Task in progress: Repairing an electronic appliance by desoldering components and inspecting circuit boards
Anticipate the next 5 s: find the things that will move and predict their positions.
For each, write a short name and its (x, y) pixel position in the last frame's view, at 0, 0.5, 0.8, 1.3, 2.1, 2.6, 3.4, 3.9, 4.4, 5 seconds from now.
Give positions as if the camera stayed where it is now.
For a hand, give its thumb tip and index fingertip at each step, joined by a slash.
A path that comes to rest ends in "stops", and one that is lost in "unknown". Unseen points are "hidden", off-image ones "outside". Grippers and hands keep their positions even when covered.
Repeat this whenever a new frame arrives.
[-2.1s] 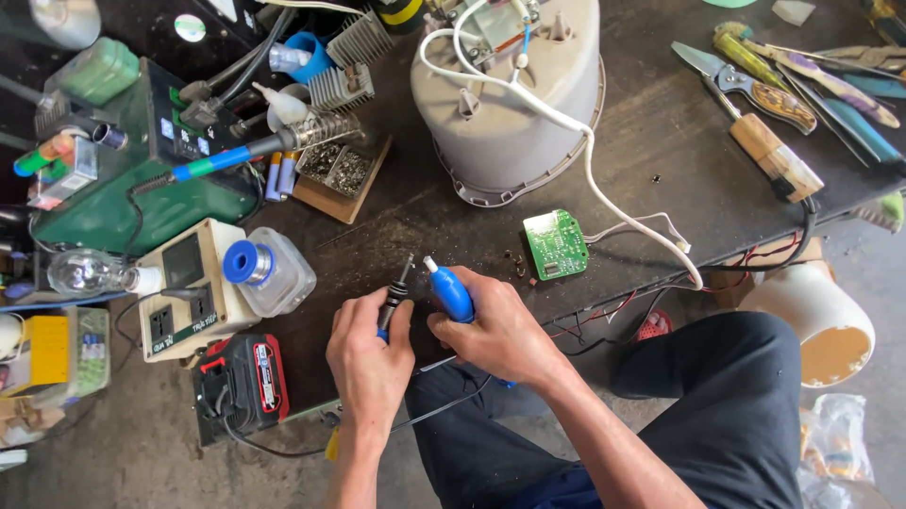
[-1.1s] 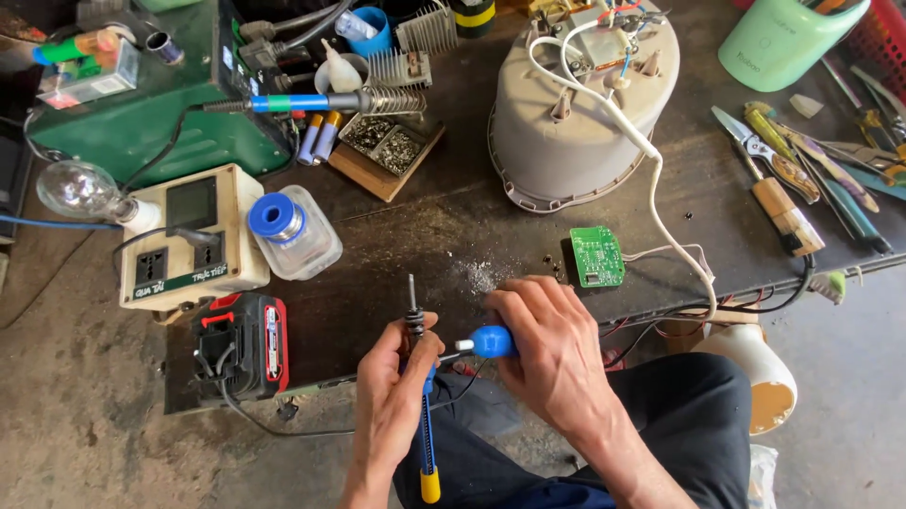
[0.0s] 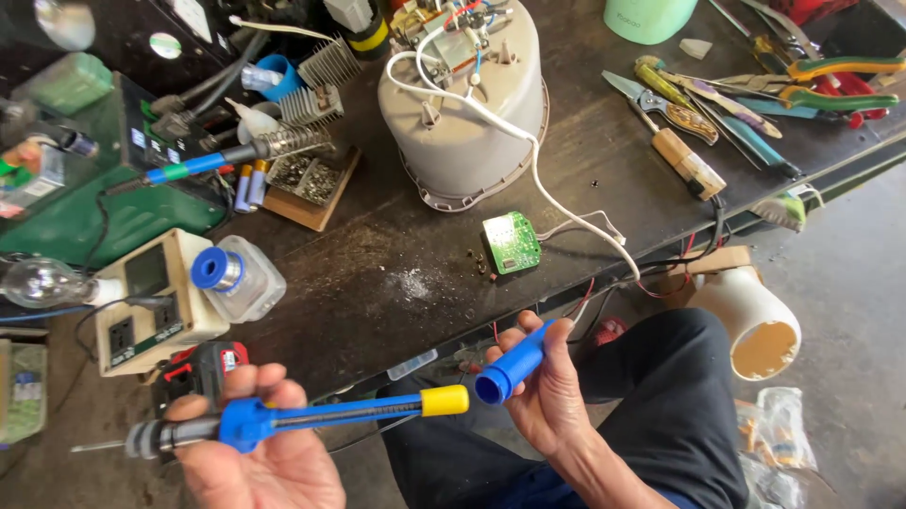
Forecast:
blue desoldering pump barrel: (521, 359) (524, 345) (526, 345) (543, 346) (551, 362) (563, 363) (604, 358) (562, 387) (497, 400) (491, 404)
desoldering pump plunger with yellow cap: (283, 420) (308, 379) (320, 371) (390, 436) (381, 411) (383, 405) (377, 416) (368, 413) (342, 419) (351, 426)
left hand: (193, 452)/(195, 398) (237, 406)/(234, 369) (244, 381)/(253, 372) (430, 457)/(415, 410) (394, 423)/(392, 393) (404, 414)/(407, 381) (414, 438)/(408, 393) (414, 427)/(404, 388) (393, 430)/(403, 387) (424, 434)/(415, 389)
right hand: (565, 323)/(527, 323) (565, 326)/(530, 325) (549, 337)/(526, 325) (569, 339)/(561, 313) (588, 341)/(569, 303) (587, 330)/(536, 302) (630, 369)/(655, 312) (588, 421)/(624, 387) (534, 425)/(521, 385) (524, 417)/(509, 384)

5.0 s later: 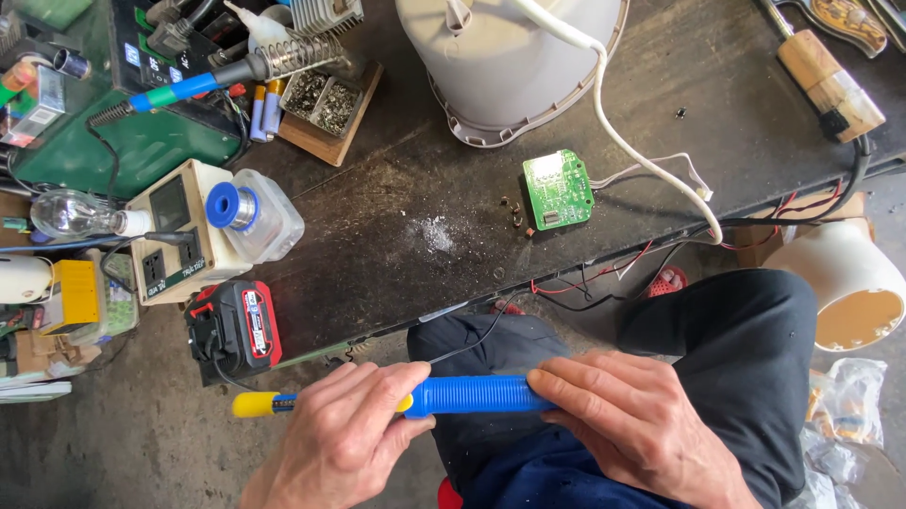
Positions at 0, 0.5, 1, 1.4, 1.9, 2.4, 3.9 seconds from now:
blue desoldering pump barrel: (510, 394) (492, 409) (530, 424) (587, 417) (692, 465) (773, 455) hidden
desoldering pump plunger with yellow cap: (354, 402) (317, 393) (432, 339) (483, 280) (689, 325) (876, 329) hidden
left hand: (433, 415)/(425, 367) (417, 407)/(432, 382) (459, 434)/(464, 428) (530, 483)/(535, 442) outside/(565, 476) (541, 480)/(551, 442) (493, 315)/(491, 311)
right hand: (547, 415)/(532, 377) (525, 432)/(501, 411) (514, 451)/(524, 432) (568, 453)/(595, 441) (673, 495)/(675, 450) (742, 471)/(735, 451) (641, 286)/(640, 280)

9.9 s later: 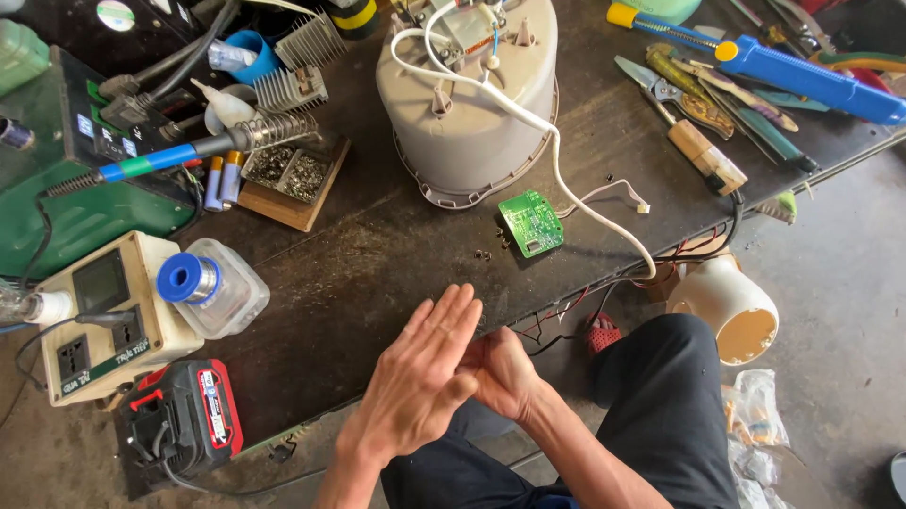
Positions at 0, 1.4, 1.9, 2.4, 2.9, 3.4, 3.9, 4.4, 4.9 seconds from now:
soldering iron stand with wooden base: (292, 181) (292, 181) (308, 177) (336, 226) (316, 227) (310, 230) (292, 239) stops
blue-handled soldering iron: (160, 158) (160, 158) (204, 163) (299, 223) (300, 219) (294, 220) (263, 234) stops
left hand: (461, 380)/(468, 297) (342, 318)/(357, 305) (341, 199)/(244, 176) (360, 249)/(291, 245) (321, 263)/(282, 245) (328, 273)/(281, 254) (365, 285)/(343, 216) (370, 271)/(332, 201) (372, 275)/(340, 207)
right hand: (473, 342)/(458, 341) (509, 364)/(483, 386) (456, 216)/(422, 235) (416, 138)/(377, 150) (351, 149)/(357, 125) (360, 158)/(357, 111) (393, 148)/(374, 105) (347, 151)/(335, 120) (339, 171)/(334, 138)

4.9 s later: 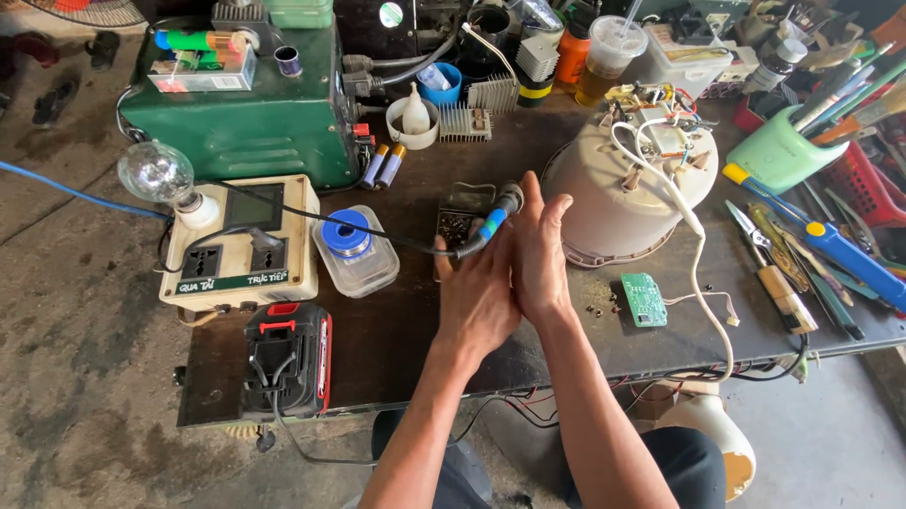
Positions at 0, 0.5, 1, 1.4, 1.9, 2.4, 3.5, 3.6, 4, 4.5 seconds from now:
green circuit board with white lead: (644, 300) (644, 300) (644, 300) (644, 300) (649, 301) (616, 326) (477, 368) (467, 384) (399, 399) (599, 324)
soldering iron stand with wooden base: (463, 230) (471, 228) (505, 229) stops
blue-handled soldering iron: (494, 222) (487, 229) (468, 195) (500, 193) stops
left hand: (505, 290)/(513, 224) (493, 288)/(509, 234) (484, 262)/(492, 214) (659, 487)/(651, 485) (668, 329)/(668, 291) (639, 353)/(640, 305) (498, 401)/(494, 353) (490, 414)/(479, 370) (407, 415)/(404, 375) (601, 347)/(629, 309)
right hand: (566, 198)/(535, 171) (572, 194)/(542, 170) (574, 355)/(542, 334) (655, 490)/(613, 474) (722, 441)/(729, 412) (664, 356)/(682, 300) (625, 369)/(664, 318) (600, 351)/(647, 299) (512, 354)/(553, 295) (646, 445)/(649, 418)

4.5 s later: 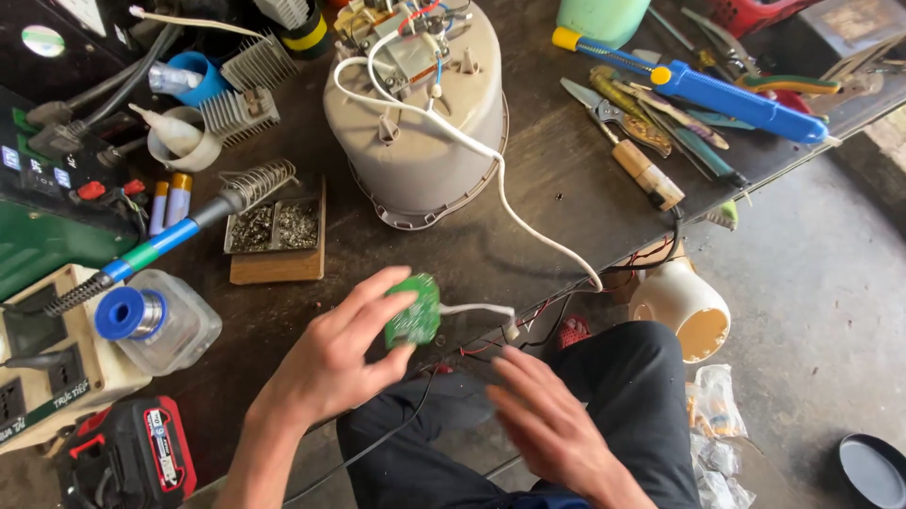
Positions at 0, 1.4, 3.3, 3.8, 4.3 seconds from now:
white plastic appliance cover: (682, 308) (682, 308) (691, 303) (726, 346) (746, 369)
left hand: (406, 344)/(412, 295) (349, 246)/(373, 204) unknown
right hand: (496, 417)/(489, 390) (599, 413)/(591, 405) (671, 327)/(672, 325) (784, 357)/(773, 348) (828, 376)/(809, 367)

